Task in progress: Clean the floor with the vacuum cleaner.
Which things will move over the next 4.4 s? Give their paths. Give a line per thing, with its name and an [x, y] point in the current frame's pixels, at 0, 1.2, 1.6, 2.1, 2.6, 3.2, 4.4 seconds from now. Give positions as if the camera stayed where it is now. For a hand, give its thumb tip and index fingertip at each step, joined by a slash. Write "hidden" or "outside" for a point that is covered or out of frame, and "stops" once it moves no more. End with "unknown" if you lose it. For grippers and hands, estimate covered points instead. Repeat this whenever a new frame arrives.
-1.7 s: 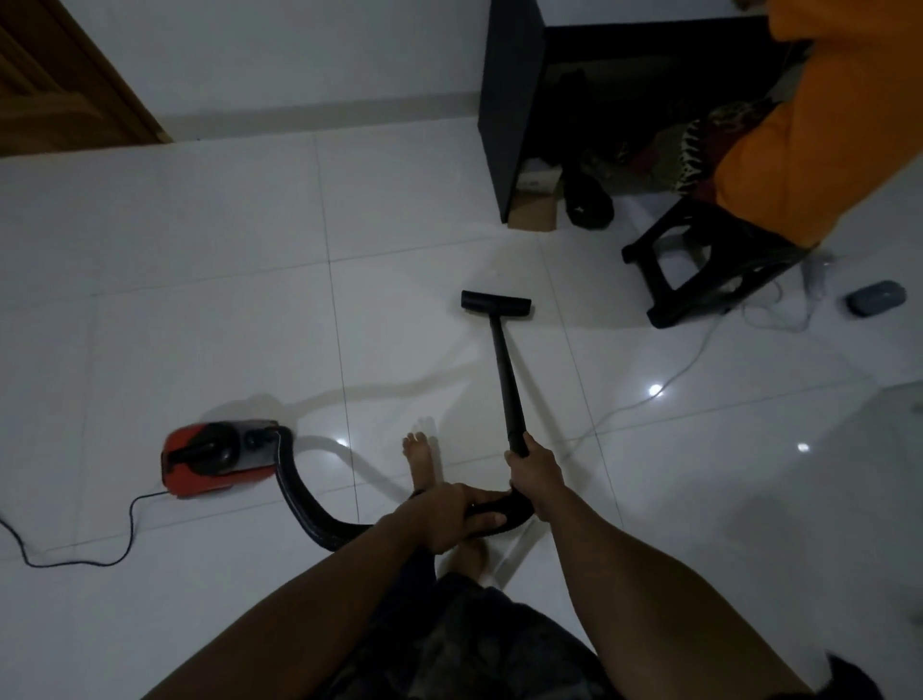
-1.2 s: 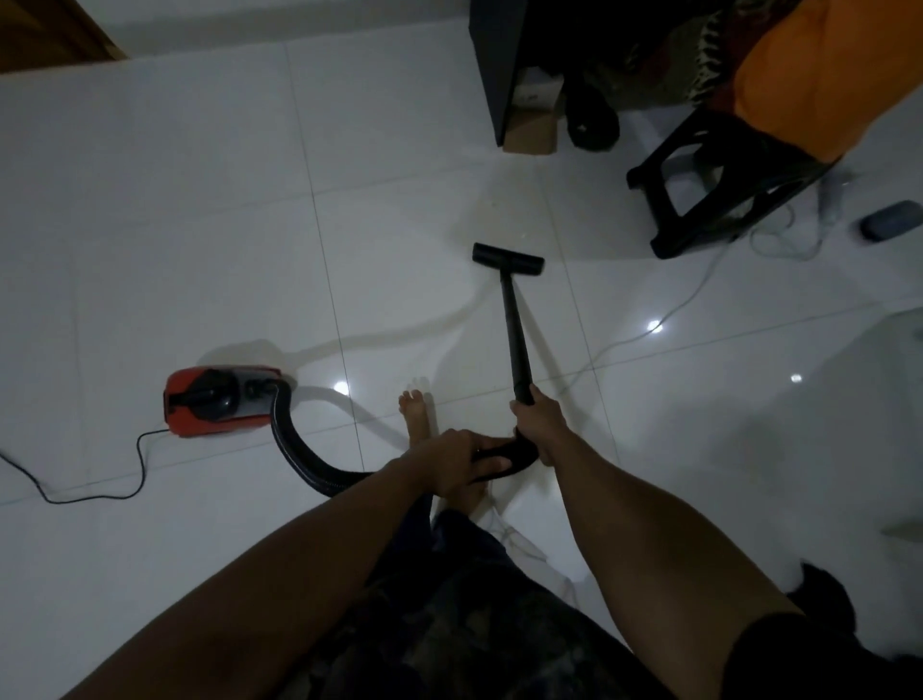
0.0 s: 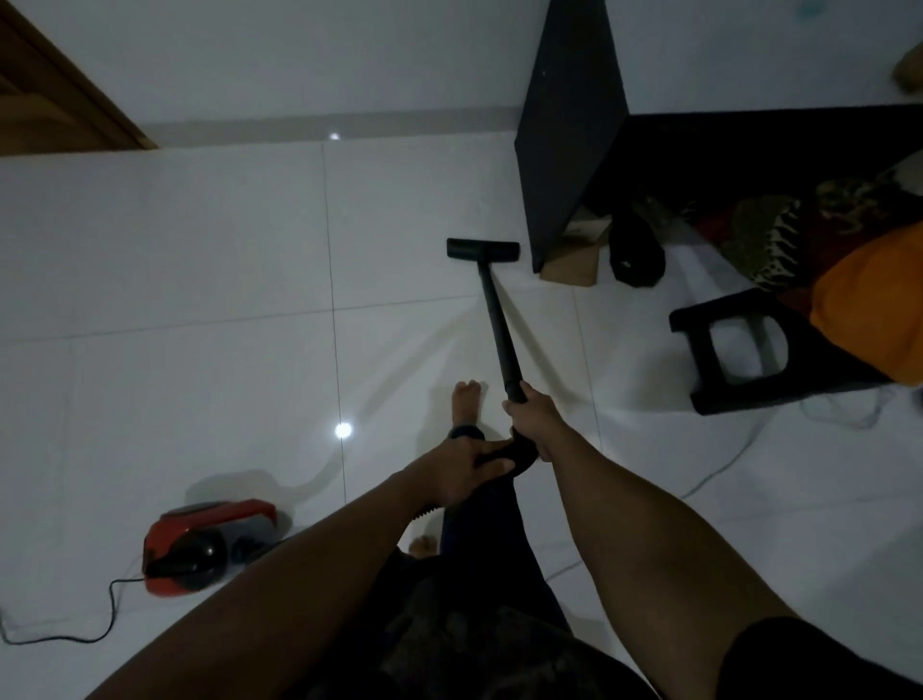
black vacuum wand with hose: [502, 335] [500, 133] [503, 172] [504, 295] [521, 424] [607, 518] [443, 561]
left hand: [508, 457]/[511, 439] [506, 206]/[503, 205] [502, 261]/[500, 259] [494, 393]/[500, 377] [509, 563]/[513, 527] [592, 671]/[584, 617] outside
right hand: [502, 402]/[513, 383] [499, 196]/[513, 186] [500, 237]/[515, 227] [499, 347]/[512, 332] [513, 469]/[531, 445] [586, 553]/[599, 523] [454, 583]/[454, 550]

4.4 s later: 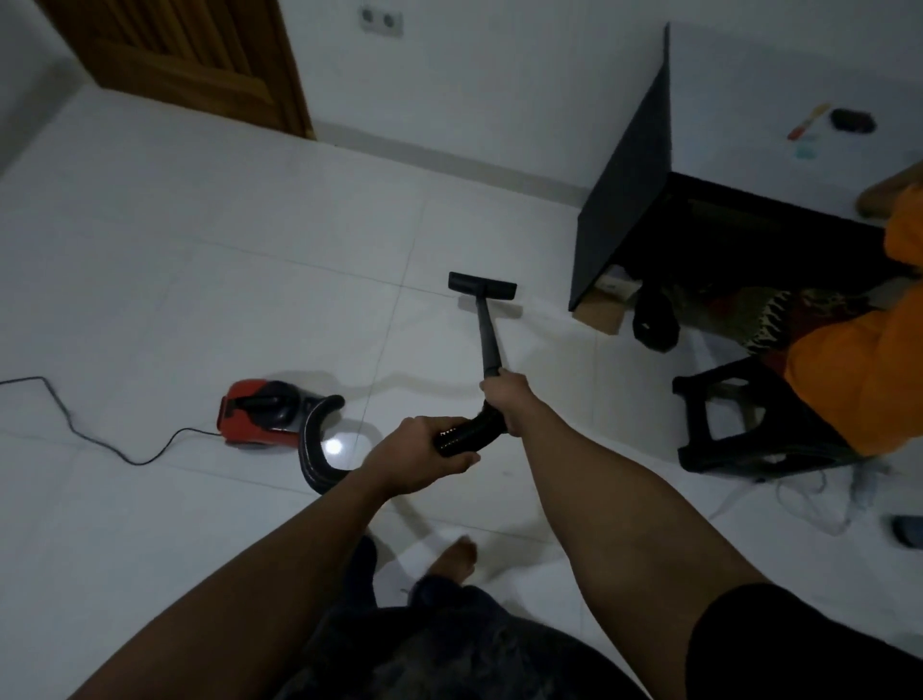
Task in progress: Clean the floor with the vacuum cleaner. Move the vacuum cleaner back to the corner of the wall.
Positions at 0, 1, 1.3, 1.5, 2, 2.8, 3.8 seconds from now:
black vacuum wand with hose: [489, 346] [112, 322] [47, 325] [52, 326] [68, 308] [147, 226] [168, 240]
left hand: [475, 454]/[475, 429] [112, 363]/[103, 326] [1, 336]/outside outside outside [130, 289]/[118, 292] [152, 255]/[147, 259]
right hand: [482, 388]/[483, 380] [121, 301]/[131, 312] [71, 303]/[66, 312] [38, 309]/[58, 294] [53, 273]/[84, 267] [139, 253]/[158, 248] [175, 274]/[183, 272]

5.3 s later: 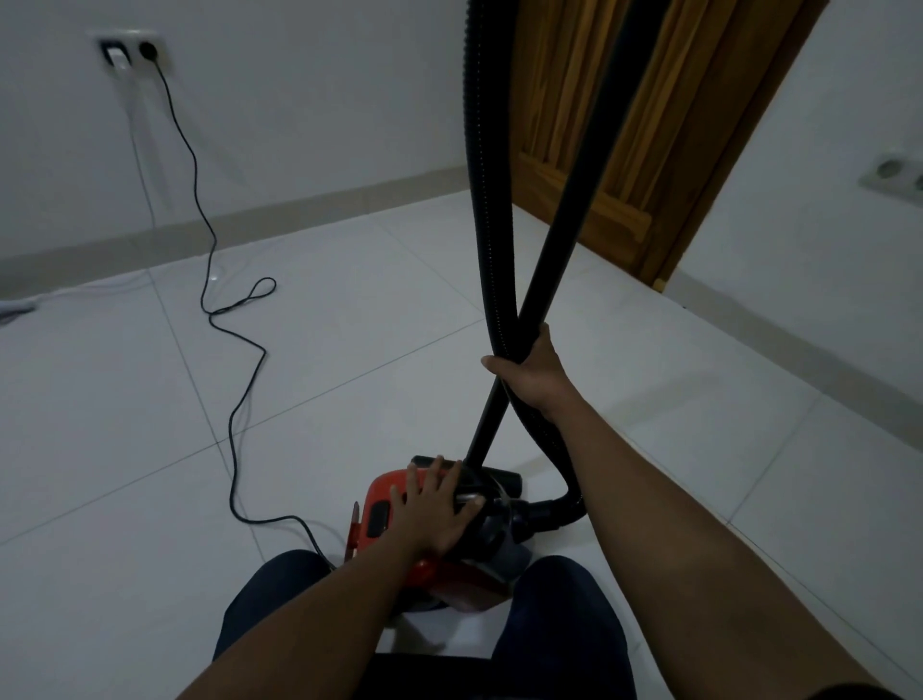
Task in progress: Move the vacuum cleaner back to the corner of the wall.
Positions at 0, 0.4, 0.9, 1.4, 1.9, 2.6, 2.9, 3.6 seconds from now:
red and black vacuum canister: [440, 541] [440, 541] [442, 539] [445, 550] [436, 545] [435, 542] [429, 475] outside
black vacuum wand with hose: [547, 277] [544, 280] [545, 280] [547, 281] [548, 283] [610, 234] outside outside
left hand: [481, 495]/[459, 456] [482, 498]/[460, 466] [481, 497]/[461, 468] [480, 503]/[457, 473] [480, 508]/[459, 480] [485, 503]/[466, 504] [517, 354]/[464, 410] outside
right hand: [486, 358]/[515, 330] [485, 357]/[515, 330] [484, 356]/[515, 330] [486, 364]/[516, 336] [486, 361]/[516, 336] [536, 303]/[566, 277] outside/[645, 7] outside

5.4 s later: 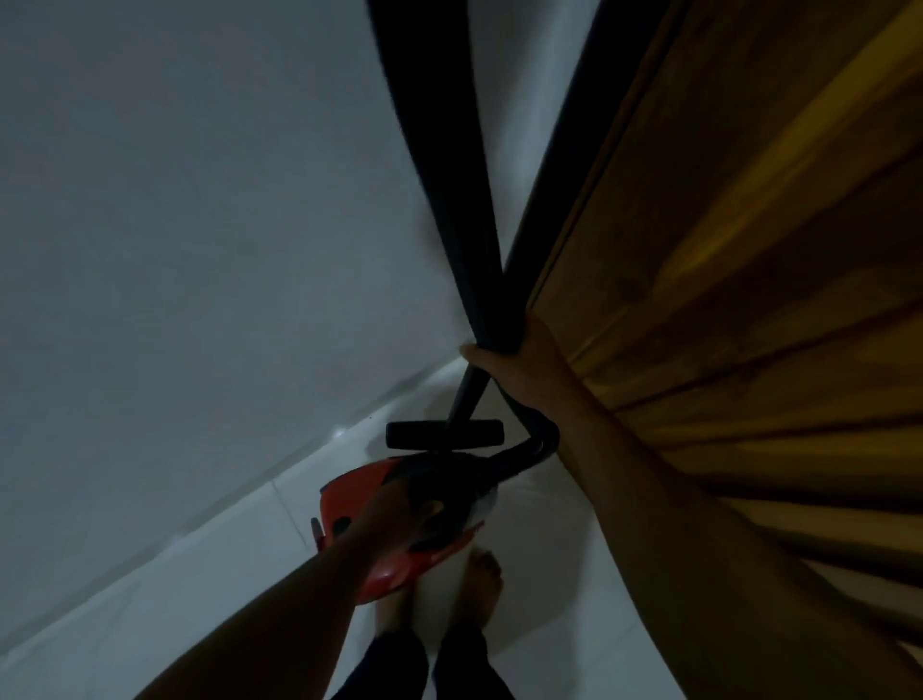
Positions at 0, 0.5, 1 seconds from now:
black vacuum wand with hose: [526, 260] [484, 295] [479, 307]
right hand: [465, 352]/[484, 321] [454, 350]/[461, 325] [450, 363]/[477, 314]

